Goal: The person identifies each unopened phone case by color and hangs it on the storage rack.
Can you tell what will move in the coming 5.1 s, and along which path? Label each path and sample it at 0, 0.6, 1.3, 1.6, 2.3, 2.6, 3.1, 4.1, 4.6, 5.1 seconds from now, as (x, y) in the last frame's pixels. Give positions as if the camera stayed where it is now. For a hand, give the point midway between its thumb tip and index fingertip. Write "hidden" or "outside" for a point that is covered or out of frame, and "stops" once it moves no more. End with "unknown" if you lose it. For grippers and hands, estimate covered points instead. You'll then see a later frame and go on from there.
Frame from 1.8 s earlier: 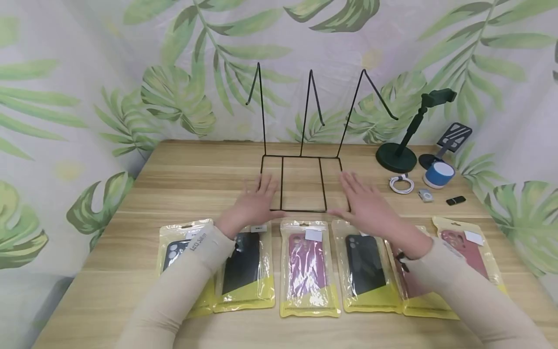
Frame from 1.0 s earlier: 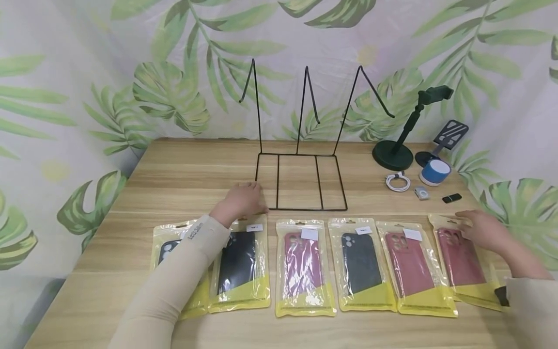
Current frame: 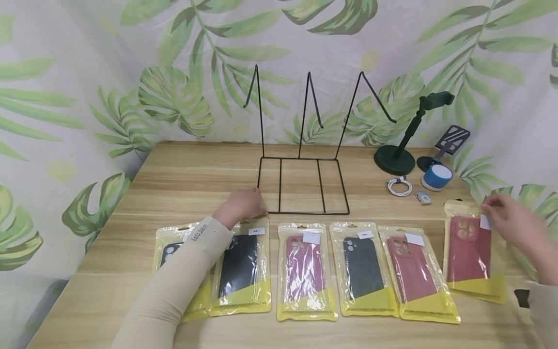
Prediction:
red phone case in yellow pouch: (472, 251) (445, 198) (374, 158) (377, 157) (363, 137) (359, 125) (354, 116) stops
right hand: (469, 205) (465, 171) (392, 126) (390, 118) (373, 101) (368, 91) (362, 79) (391, 173) (400, 229) (407, 226)

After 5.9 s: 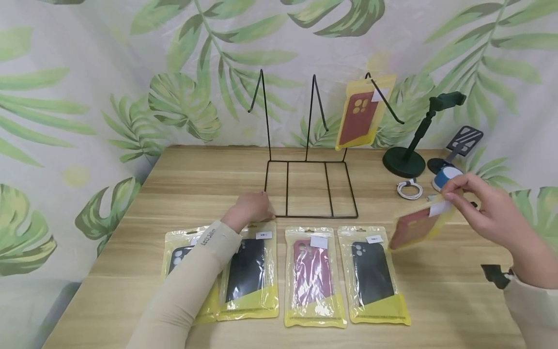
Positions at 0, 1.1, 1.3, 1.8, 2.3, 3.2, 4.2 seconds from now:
red phone case in yellow pouch: (418, 225) (387, 164) (382, 154) (372, 130) (380, 139) stops
black phone case in yellow pouch: (372, 274) (372, 274) (372, 274) (372, 274) (372, 274) (371, 277) (371, 259)
left hand: (260, 206) (258, 215) (258, 212) (257, 220) stops
right hand: (431, 194) (403, 117) (395, 107) (381, 88) (388, 97) (367, 237) (380, 215)

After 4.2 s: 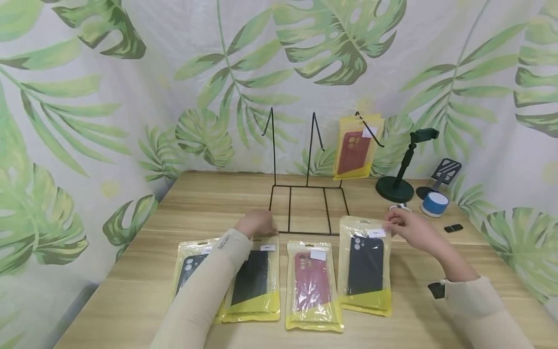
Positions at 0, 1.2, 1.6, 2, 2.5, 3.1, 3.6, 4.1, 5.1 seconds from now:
black phone case in yellow pouch: (365, 266) (320, 185) (319, 177) (318, 159) (313, 152) stops
red phone case in yellow pouch: (312, 284) (312, 284) (312, 284) (312, 284) (312, 284) (312, 284) (312, 284) (312, 283) (315, 271)
right hand: (371, 225) (331, 154) (326, 142) (323, 131) (320, 125) (324, 132) (324, 196) (313, 245) (324, 229)

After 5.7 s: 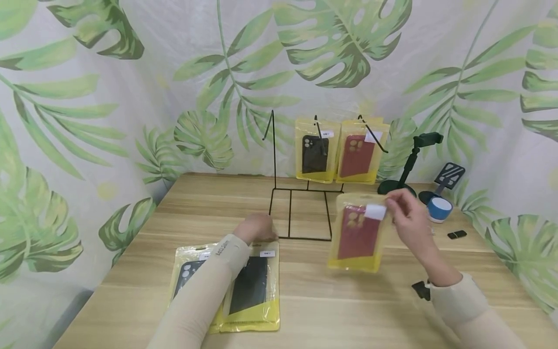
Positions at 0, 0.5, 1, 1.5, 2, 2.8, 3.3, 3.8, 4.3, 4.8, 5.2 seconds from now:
red phone case in yellow pouch: (359, 233) (380, 189) (370, 182) (365, 168) (359, 160) stops
black phone case in yellow pouch: (249, 286) (249, 286) (249, 286) (249, 286) (249, 286) (249, 286) (249, 286) (250, 286) (254, 279) (303, 226) (324, 201)
left hand: (263, 238) (263, 238) (263, 238) (263, 237) (263, 237) (264, 237) (251, 233) (233, 244) (244, 234) (284, 198) (307, 164)
right hand: (374, 199) (403, 159) (389, 151) (381, 139) (375, 133) (355, 206) (342, 236) stops

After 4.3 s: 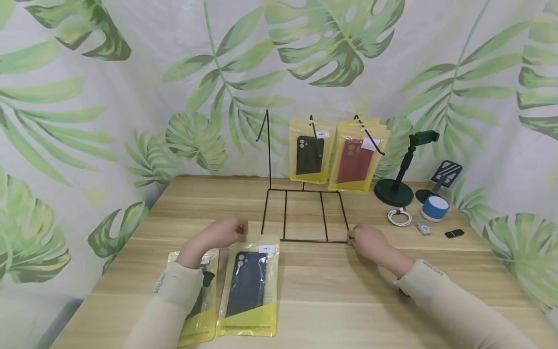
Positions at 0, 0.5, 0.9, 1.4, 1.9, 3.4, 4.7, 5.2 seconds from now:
black phone case in yellow pouch: (248, 284) (297, 230) (318, 204) (316, 192) (315, 187) (313, 168) stops
left hand: (237, 238) (277, 201) (300, 166) (299, 157) (299, 154) (292, 139) (177, 245) (163, 255)

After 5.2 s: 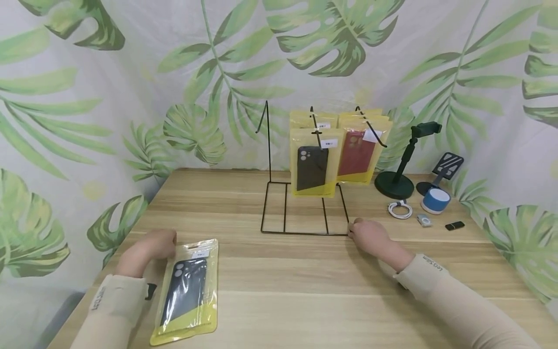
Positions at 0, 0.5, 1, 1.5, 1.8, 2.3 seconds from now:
black phone case in yellow pouch: (185, 290) (187, 287) (203, 273) (251, 243) (288, 219) hidden
left hand: (162, 250) (168, 247) (188, 223) (220, 206) (251, 182) unknown

